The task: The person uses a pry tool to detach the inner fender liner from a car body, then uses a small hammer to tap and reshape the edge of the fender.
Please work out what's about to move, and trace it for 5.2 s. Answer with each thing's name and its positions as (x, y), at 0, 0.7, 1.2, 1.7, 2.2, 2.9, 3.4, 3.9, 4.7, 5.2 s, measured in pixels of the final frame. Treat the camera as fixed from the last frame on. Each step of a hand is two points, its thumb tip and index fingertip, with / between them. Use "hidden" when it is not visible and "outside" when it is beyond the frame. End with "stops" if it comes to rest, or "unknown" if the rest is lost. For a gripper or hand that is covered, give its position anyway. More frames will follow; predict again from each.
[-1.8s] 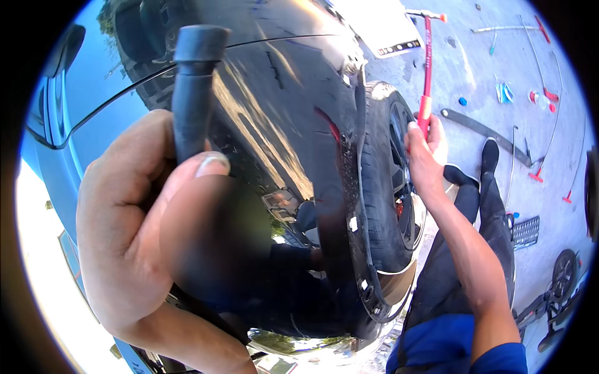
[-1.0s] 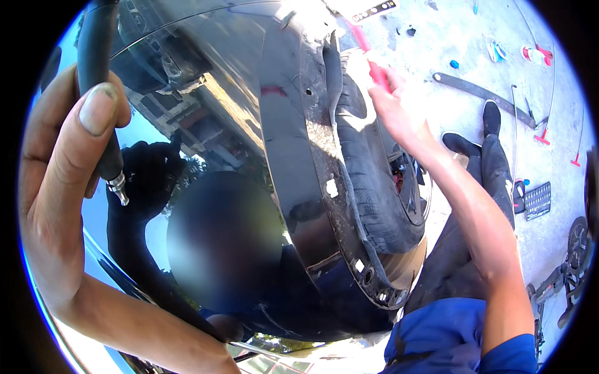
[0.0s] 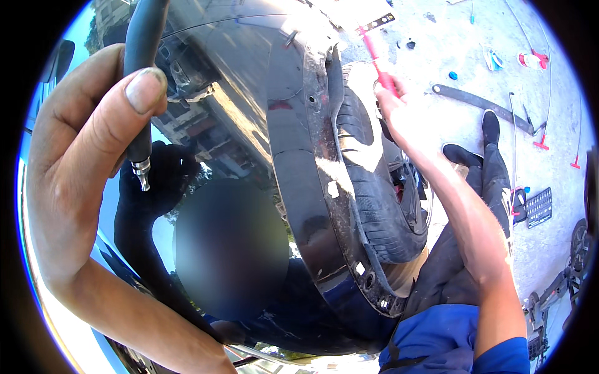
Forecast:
small red-handled hammer: (374, 58) (366, 68) (364, 61) (371, 65) (372, 80) (457, 69) (514, 84) (514, 81) (521, 80) (521, 80)
black tap-down punch with metal tip: (139, 84) (169, 89) (195, 103) (214, 106) (340, 105) (471, 107) (524, 108) (525, 105) (500, 79) (500, 79)
long hooked steel pry rod with red T-handle: (515, 150) (515, 150) (515, 150) (515, 150) (515, 150) (515, 150) (515, 150) (515, 150) (513, 146) (475, 127)
left hand: (159, 74)/(140, 98) (184, 78)/(165, 109) (209, 81)/(169, 113) (171, 125)/(158, 127) (328, 135)/(293, 139) (338, 112)/(321, 66) (328, 71)/(313, 29) (447, 163)/(438, 135) (483, 186)/(476, 178) (451, 98)/(466, 112)
right hand: (382, 94)/(384, 83) (378, 104)/(380, 91) (372, 92)/(375, 86) (380, 103)/(383, 102) (408, 113)/(391, 140) (460, 102)/(464, 111) (521, 110)/(524, 113) (523, 105)/(527, 101) (514, 156)/(515, 156) (501, 158)/(507, 156)

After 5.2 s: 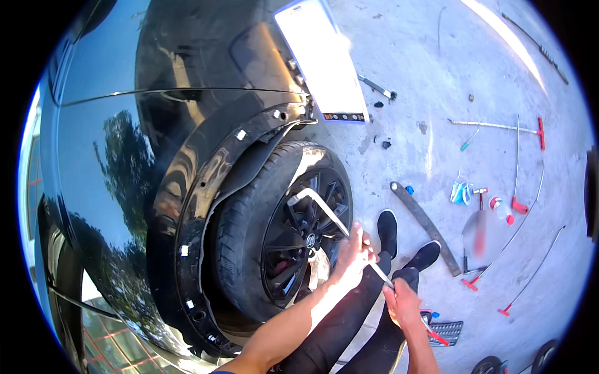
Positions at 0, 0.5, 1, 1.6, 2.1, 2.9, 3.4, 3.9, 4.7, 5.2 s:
long hooked steel pry rod with red T-handle: (367, 258) (350, 249) (325, 248) (324, 242) (310, 242) (300, 239) (291, 247) (296, 239) (312, 229) (304, 235)
left hand: (355, 225)/(367, 242) (315, 204)/(328, 217) (290, 203)/(304, 218) (286, 187)/(284, 190) (266, 192)/(262, 186) (272, 191)/(266, 186) (272, 196)/(250, 176) (278, 179)/(251, 161) (277, 160)/(272, 151) (267, 150)/(265, 149)
right hand: (388, 291)/(397, 292) (436, 330)/(440, 332) (419, 345)/(420, 352) (390, 323)/(398, 331) (368, 330)/(377, 337) (327, 325)/(331, 330) (317, 308)/(321, 307) (325, 325)/(326, 328) (351, 317)/(353, 323) (344, 318)/(337, 325)

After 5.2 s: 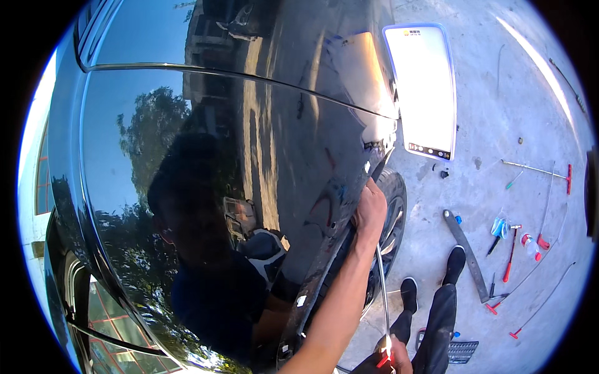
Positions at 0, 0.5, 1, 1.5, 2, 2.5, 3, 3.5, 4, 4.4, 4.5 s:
long hooked steel pry rod with red T-handle: (380, 262) (373, 253) (384, 252) (371, 253) (371, 250) (372, 249) (375, 247) (375, 246) stops
left hand: (366, 176)/(358, 172) (372, 172)/(369, 170) (377, 166)/(374, 167) (372, 164)/(369, 165) (369, 165)/(365, 165) (371, 167)/(366, 165) (370, 165)/(366, 160) (369, 170)/(365, 168) stops
right hand: (391, 336)/(383, 342) (381, 324)/(393, 320) (385, 317)/(386, 311) (362, 324)/(360, 327) (373, 326)/(368, 329) (378, 325)/(373, 329) (380, 324)/(377, 329) (385, 323)/(381, 327) stops

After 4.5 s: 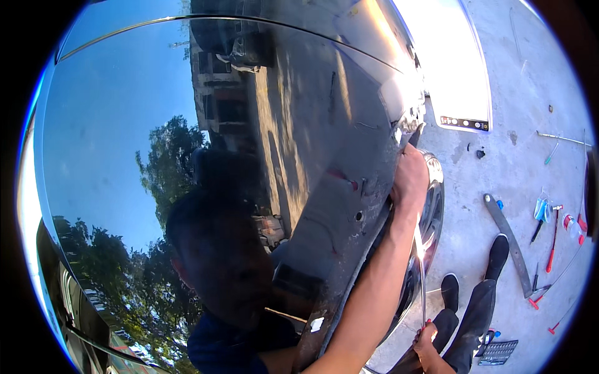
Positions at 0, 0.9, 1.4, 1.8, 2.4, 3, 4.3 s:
long hooked steel pry rod with red T-handle: (418, 238) (409, 242) (418, 235) (417, 239) (414, 236) (440, 242) (471, 285)
left hand: (401, 147)/(398, 145) (401, 153)/(399, 157) (408, 144)/(406, 140) (404, 153)/(402, 152) (398, 155)/(397, 156) (413, 162)/(408, 165) (424, 157)/(414, 160)
right hand: (426, 325)/(423, 329) (423, 323)/(419, 328) (424, 316)/(419, 322) (422, 320)/(418, 326) (425, 323)/(421, 327) (466, 330)/(464, 334) unknown

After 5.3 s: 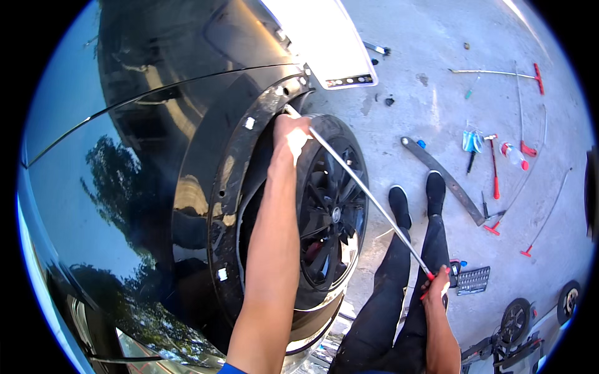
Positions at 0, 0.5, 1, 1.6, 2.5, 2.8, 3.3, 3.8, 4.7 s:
long hooked steel pry rod with red T-handle: (360, 185) (339, 179) (336, 178) (332, 173) stops
left hand: (309, 122)/(310, 126) (300, 114)/(289, 110) (314, 113)/(301, 114) (303, 106)/(291, 106) (297, 104)/(289, 111) (294, 103)/(284, 108) (295, 109)/(295, 118) (294, 104)/(285, 107) (291, 105)/(287, 108)
right hand: (446, 266)/(437, 274) (389, 256)/(377, 265) (397, 265)/(384, 273) (390, 253)/(377, 264) (392, 253)/(380, 265) (394, 250)/(382, 262) (395, 253)/(384, 267) (389, 250)/(379, 265) (390, 252)/(380, 265)

